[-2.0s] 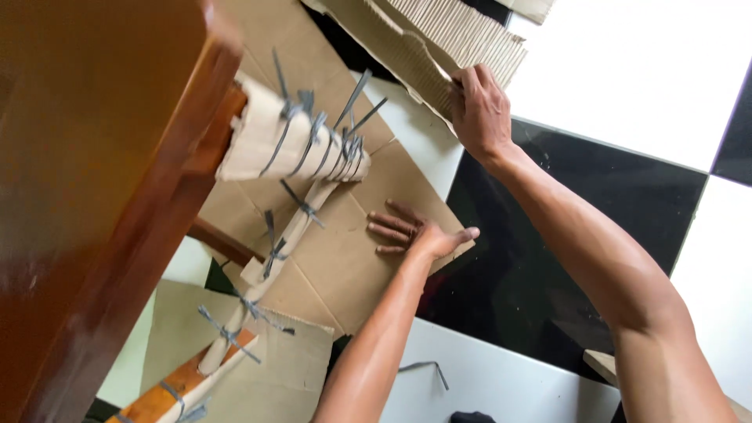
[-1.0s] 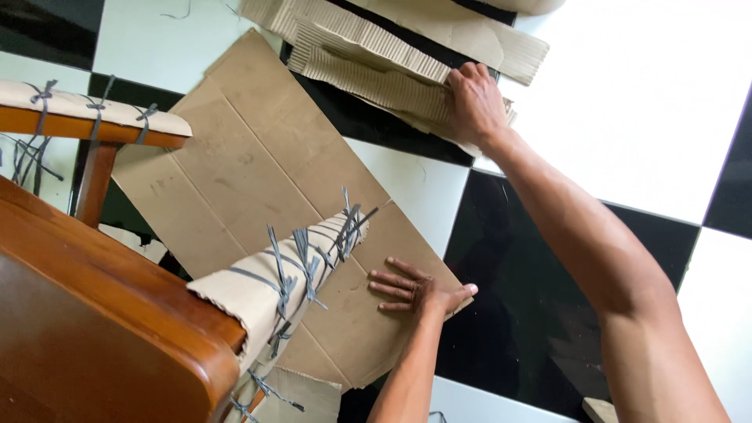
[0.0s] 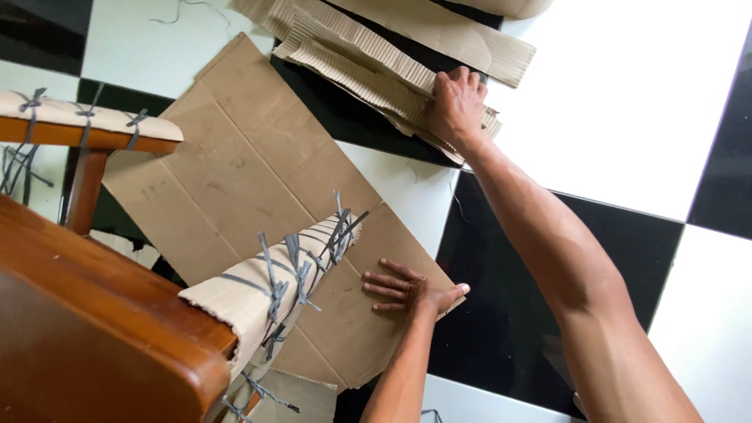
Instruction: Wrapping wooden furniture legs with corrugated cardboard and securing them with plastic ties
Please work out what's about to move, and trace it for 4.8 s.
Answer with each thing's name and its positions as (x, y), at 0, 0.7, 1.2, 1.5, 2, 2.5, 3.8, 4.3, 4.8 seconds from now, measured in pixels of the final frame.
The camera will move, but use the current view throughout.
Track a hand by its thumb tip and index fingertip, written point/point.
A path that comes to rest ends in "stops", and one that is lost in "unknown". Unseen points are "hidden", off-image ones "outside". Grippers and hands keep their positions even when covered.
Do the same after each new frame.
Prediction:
stack of corrugated cardboard strips: (378, 75) (373, 63) (440, 86) (485, 103) (443, 166) (392, 275) (333, 316) stops
short gray plastic tie: (431, 412) (431, 412) (431, 412) (431, 412) (431, 412) (431, 412) (431, 412) (369, 379) (280, 407)
left hand: (464, 287)/(382, 264) (468, 286)/(385, 261) (467, 282)/(385, 258) (466, 282)/(385, 257) (401, 414)/(392, 370) outside outside outside outside

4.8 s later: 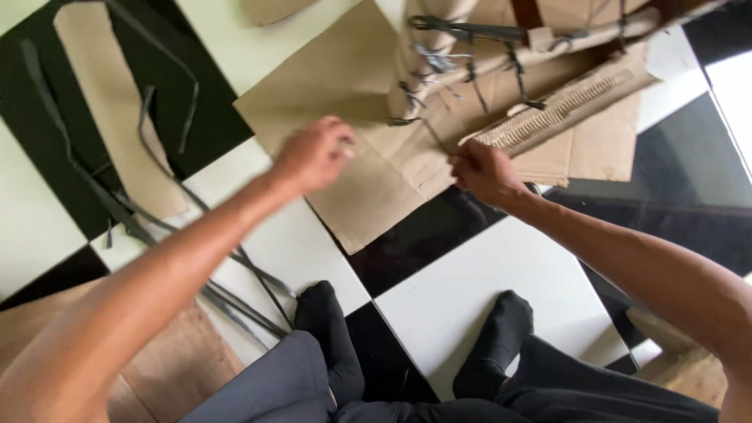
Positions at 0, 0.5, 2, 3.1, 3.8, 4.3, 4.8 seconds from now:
short gray plastic tie: (444, 147) (422, 165) (549, 225) (425, 99) (399, 92) stops
long dark plastic tie: hidden hidden (425, 314) (462, 318) stops
left hand: (338, 156)/(350, 145) (399, 167)/(394, 177) (428, 262)/(427, 267) (380, 92)/(380, 69) (365, 110)/(368, 109) (367, 121)/(370, 119) (340, 116)/(347, 116)
right hand: (450, 163)/(449, 164) (440, 174)/(446, 168) (484, 158)/(475, 169) (437, 103)/(433, 101) (433, 114)/(429, 105) (422, 125)/(417, 118) (431, 124)/(424, 118)

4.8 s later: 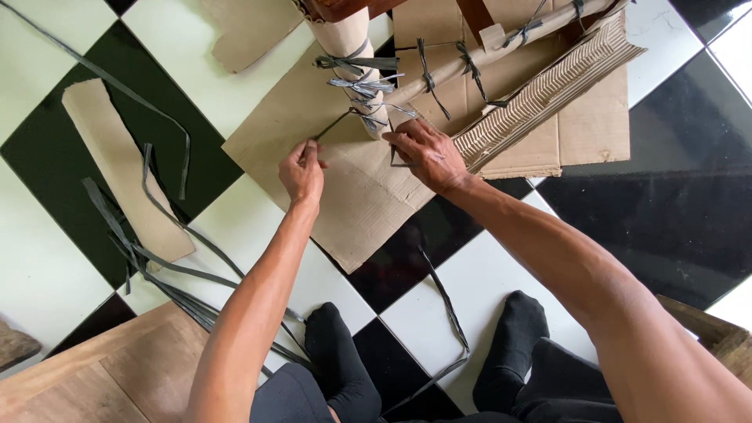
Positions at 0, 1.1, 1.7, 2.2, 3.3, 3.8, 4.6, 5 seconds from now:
short gray plastic tie: (362, 113) (371, 125) (377, 131) (371, 132) (367, 129) (366, 130) (374, 123) (377, 135)
left hand: (314, 144)/(321, 143) (365, 143)/(373, 136) (378, 146)/(376, 145) (366, 136)/(368, 142) (329, 130)/(329, 132) (326, 123)/(327, 124) (370, 130)/(365, 132) (374, 131)/(375, 136)
right hand: (392, 141)/(384, 136) (379, 144)/(379, 145) (382, 143)/(387, 140) (375, 144)/(382, 145) (393, 137)/(392, 130) (389, 135)/(389, 135) (386, 126)/(389, 128) (384, 136)/(379, 142)

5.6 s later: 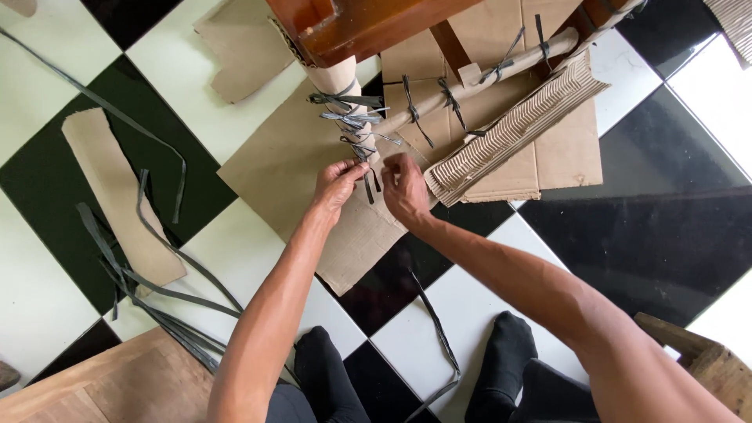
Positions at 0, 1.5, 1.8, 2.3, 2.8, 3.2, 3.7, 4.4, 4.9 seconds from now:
left hand: (368, 168)/(365, 167) (360, 167)/(363, 170) (357, 167)/(358, 170) (358, 168)/(358, 170) (347, 163)/(350, 160) (359, 169)/(356, 164) (348, 165)/(350, 170) (348, 160)/(347, 164) (351, 179)/(347, 180)
right hand: (384, 171)/(384, 167) (363, 162)/(367, 161) (365, 167)/(362, 163) (365, 171)/(363, 163) (361, 167)/(363, 162) (360, 166)/(362, 163) (367, 168)/(369, 168) (376, 169)/(380, 171) (443, 192)/(442, 183)

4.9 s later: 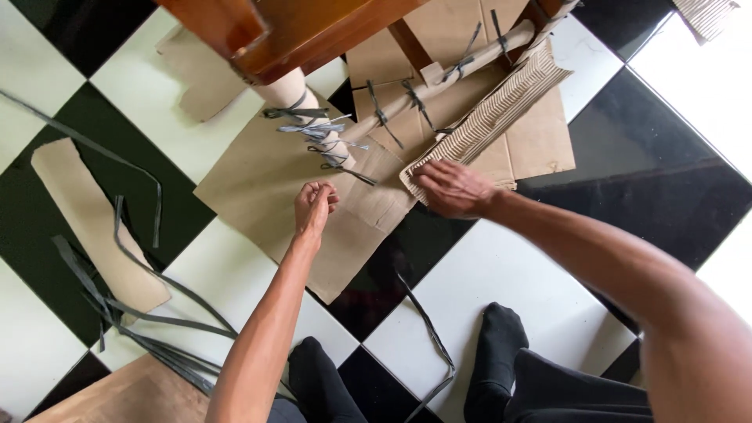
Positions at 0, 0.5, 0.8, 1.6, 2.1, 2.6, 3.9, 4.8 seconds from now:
stack of corrugated cardboard strips: (488, 123) (483, 128) (479, 124) (450, 177) (392, 227) (436, 227) hidden hidden
left hand: (333, 186)/(330, 187) (345, 197)/(341, 194) (345, 198)/(342, 195) (268, 239)/(270, 232) (346, 228)/(355, 226) (366, 231)/(371, 236) outside unknown
right hand: (424, 190)/(423, 182) (472, 157)/(454, 138) (472, 154)/(459, 145) (458, 188)/(456, 184) (384, 243)/(380, 244) (413, 223)/(406, 190) outside unknown

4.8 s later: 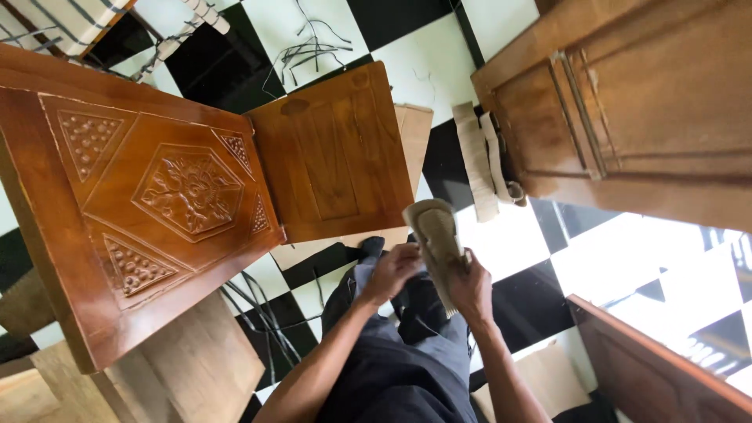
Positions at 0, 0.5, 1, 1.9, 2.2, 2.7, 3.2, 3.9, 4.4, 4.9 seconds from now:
stack of corrugated cardboard strips: (439, 253) (473, 203) (459, 117) (364, 33) (366, 47) (326, 49) (332, 5) (346, 50) (354, 66) (350, 62)
left hand: (417, 265)/(413, 247) (463, 195)/(464, 200) (464, 93)/(445, 129) (325, 94)/(335, 105) (342, 116)/(363, 142) (337, 86)/(351, 108) (337, 17)/(349, 21) (345, 23)/(349, 35) (360, 52)/(364, 77) (367, 53)/(366, 68)
right hand: (450, 263)/(453, 258) (506, 204)/(505, 196) (505, 112)/(496, 106) outside outside outside outside (306, 52)/(316, 58) (329, 77)/(334, 80) (318, 77)/(320, 81)

